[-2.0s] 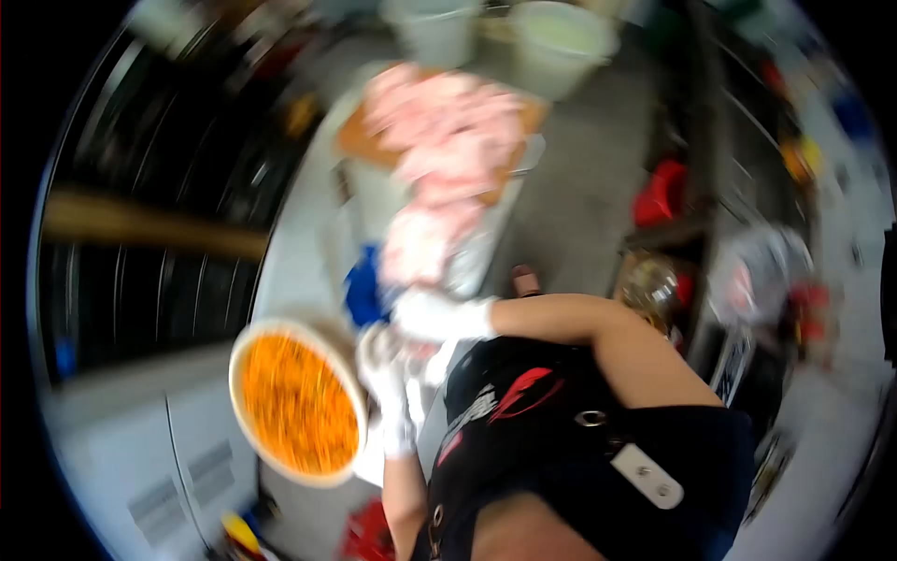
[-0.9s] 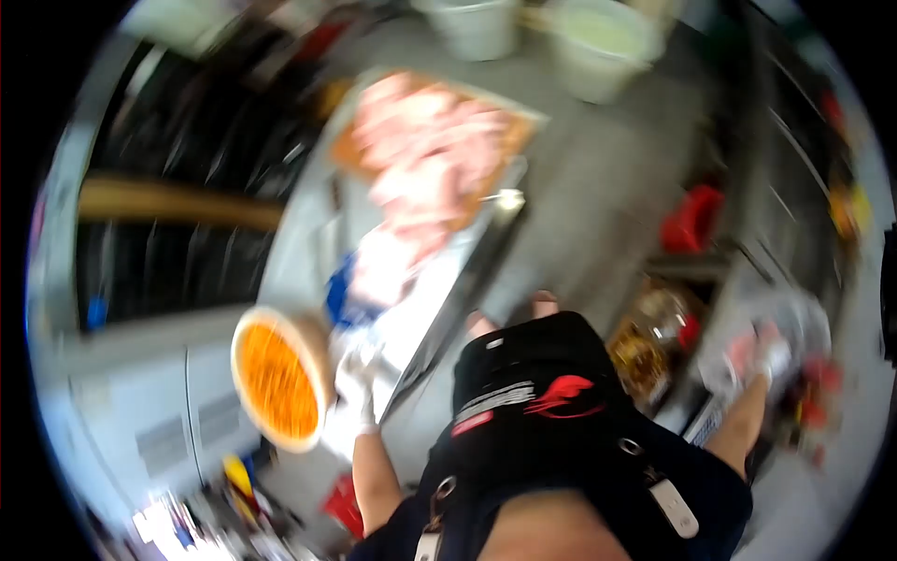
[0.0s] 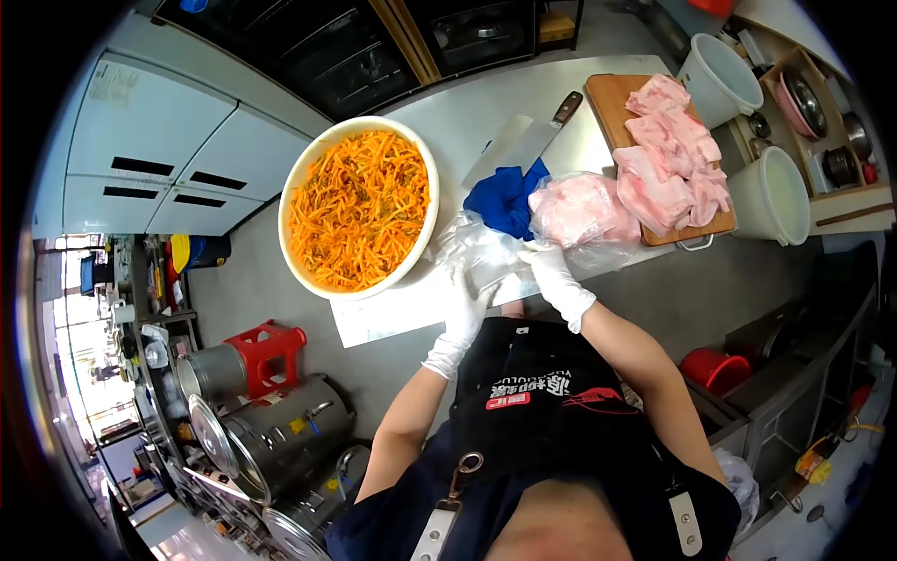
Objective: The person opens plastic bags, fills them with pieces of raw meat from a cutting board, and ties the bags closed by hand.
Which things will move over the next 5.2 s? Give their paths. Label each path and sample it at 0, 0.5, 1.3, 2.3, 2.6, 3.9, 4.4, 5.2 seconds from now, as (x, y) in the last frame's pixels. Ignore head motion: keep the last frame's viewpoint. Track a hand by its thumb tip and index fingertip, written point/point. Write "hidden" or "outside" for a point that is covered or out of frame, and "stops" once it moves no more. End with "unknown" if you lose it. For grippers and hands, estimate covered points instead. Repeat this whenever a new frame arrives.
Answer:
clear plastic bag: (484, 259) (485, 269) (473, 271) (429, 320) (443, 300) (529, 310) (534, 302) (571, 292)
left hand: (491, 283)/(463, 261) (444, 259)/(442, 250) (455, 286)/(451, 280) (414, 311)/(417, 304) (424, 301)/(415, 285) (522, 311)/(529, 306) (537, 301)/(543, 302) (565, 280)/(568, 289)
right hand: (516, 249)/(515, 250) (534, 232)/(532, 250) (510, 234)/(497, 227) (439, 219)/(430, 196) (471, 225)/(465, 201) (534, 298)/(535, 289) (542, 321)/(546, 312) (577, 294)/(573, 296)

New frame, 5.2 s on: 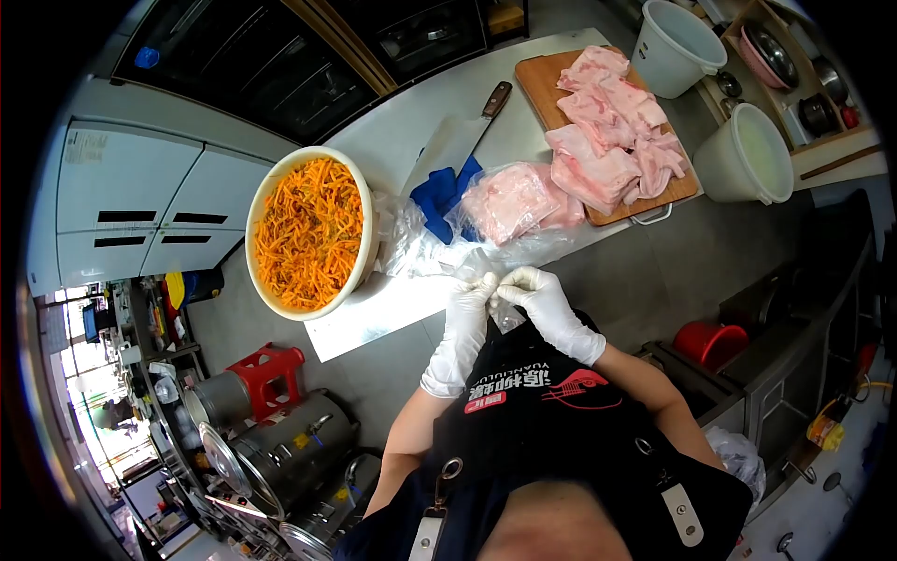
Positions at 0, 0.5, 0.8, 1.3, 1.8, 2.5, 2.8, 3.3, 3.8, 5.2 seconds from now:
left hand: (492, 276)/(497, 285) (486, 275)/(496, 276) (497, 277)/(493, 268) (488, 272)/(494, 280) (485, 276)/(492, 277) (483, 279)/(487, 282) (468, 277)/(472, 274) (476, 278)/(481, 278) (475, 286)/(475, 289) (470, 288)/(477, 286)
right hand: (502, 289)/(499, 292) (517, 271)/(514, 274) (512, 275)/(510, 278) (496, 277)/(497, 283) (502, 271)/(499, 275) (507, 269)/(503, 271) (515, 255)/(510, 259) (495, 270)/(492, 269) (493, 280)/(489, 282) (482, 292)/(483, 290)

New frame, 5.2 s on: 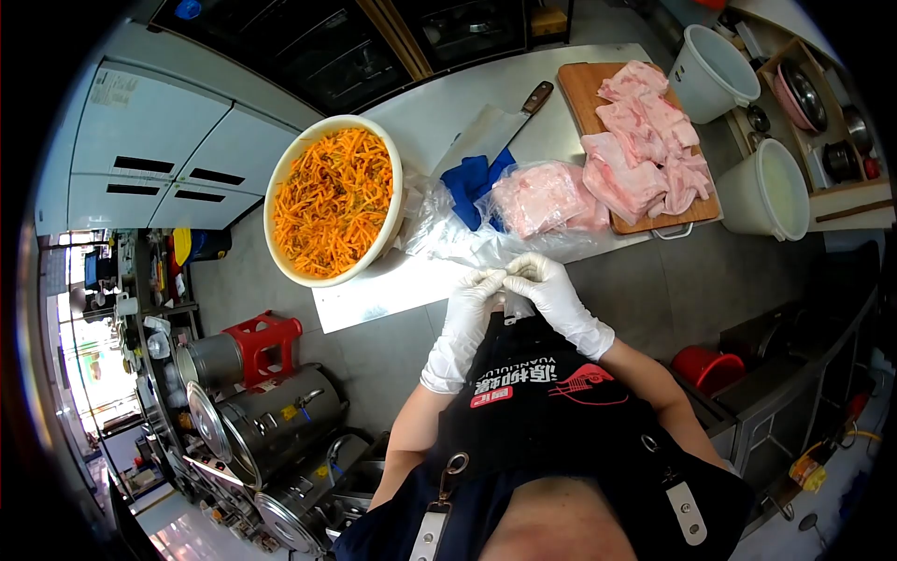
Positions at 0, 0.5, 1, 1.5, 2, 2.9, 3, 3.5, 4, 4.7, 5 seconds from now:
clear plastic bag: (507, 280) (513, 273) (498, 267) (507, 275) (511, 278) (491, 256) (493, 253) (481, 245) (498, 285) (567, 211) (588, 211)
left hand: (495, 274)/(502, 273) (508, 286)/(510, 284) (475, 247)/(497, 254) (473, 248)/(502, 260) (519, 266)/(523, 262) (470, 253)/(471, 254) (455, 253)/(454, 253) (460, 255)/(451, 245) (480, 260)/(461, 227) (526, 213)/(520, 197) (545, 225)/(569, 198)
right hand: (507, 279)/(508, 277) (511, 270)/(513, 231) (483, 299)/(494, 293) (524, 230)/(513, 246) (517, 241)/(509, 240) (520, 237)/(510, 246) (528, 227)/(515, 239) (516, 226)/(507, 232) (497, 231)/(493, 231) (619, 240)/(610, 221) (640, 242)/(631, 222)

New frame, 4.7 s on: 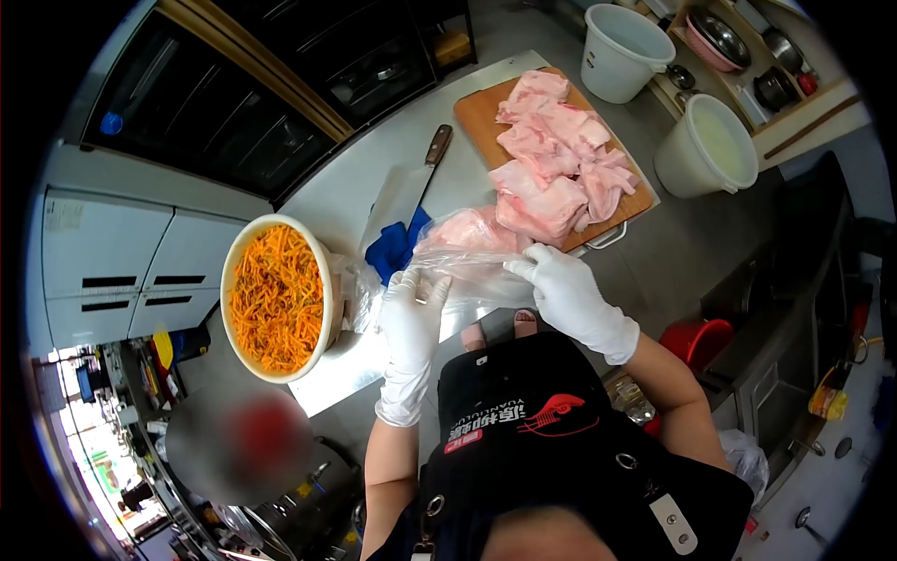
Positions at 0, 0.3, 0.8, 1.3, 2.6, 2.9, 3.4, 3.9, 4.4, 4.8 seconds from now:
clear plastic bag: (469, 272) (492, 265) (463, 257) (446, 273) (383, 326) (381, 330) (367, 331) (390, 327) (373, 326) (381, 315)
piece of raw fatty meat: (568, 128) (568, 128) (556, 120) (500, 125) (385, 327) (381, 329) (359, 334) (383, 335) (371, 337) (386, 328)
left hand: (432, 285)/(424, 270) (452, 292)/(469, 258) (411, 270)/(408, 229) (399, 271)/(391, 234) (368, 349)/(373, 318) (347, 348)/(349, 332) (323, 334)/(327, 321) (347, 318)/(351, 312) (401, 329)/(396, 315) (399, 319)/(396, 311)
right hand: (529, 285)/(516, 269) (555, 277)/(541, 260) (537, 144)/(548, 133) (529, 132)/(518, 108) (402, 307)/(406, 299) (412, 328)/(422, 308) (400, 310)/(406, 304) (439, 291)/(437, 285) (393, 325)/(392, 320) (404, 314)/(399, 301)

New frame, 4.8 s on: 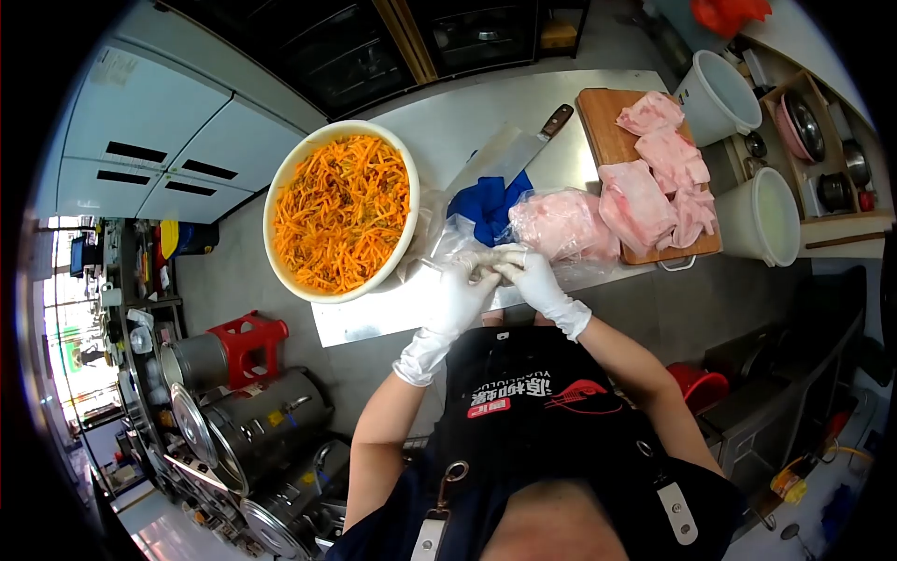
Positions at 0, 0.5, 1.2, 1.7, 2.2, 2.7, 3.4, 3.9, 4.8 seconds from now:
clear plastic bag: (474, 262) (483, 271) (486, 258) (488, 268) (493, 269) (482, 270) (481, 272) (487, 272) (492, 270)
piece of raw fatty meat: (486, 276) (488, 280) (496, 261) (489, 268) (498, 267) (484, 278) (482, 280) (490, 279) (495, 274)
left hand: (498, 272)/(496, 262) (482, 272)/(497, 260) (497, 265)/(496, 272) (463, 263)/(459, 259) (493, 282)/(493, 270) (476, 267)/(471, 258) (491, 257)/(486, 254) (485, 266)/(484, 260) (495, 271)/(496, 272)
right hand: (495, 268)/(491, 254) (490, 270)/(484, 261) (500, 274)/(510, 270) (532, 275)/(529, 280) (506, 281)/(512, 283) (492, 268)/(490, 262) (486, 270)/(484, 264) (491, 256)/(487, 266) (501, 267)/(503, 262)

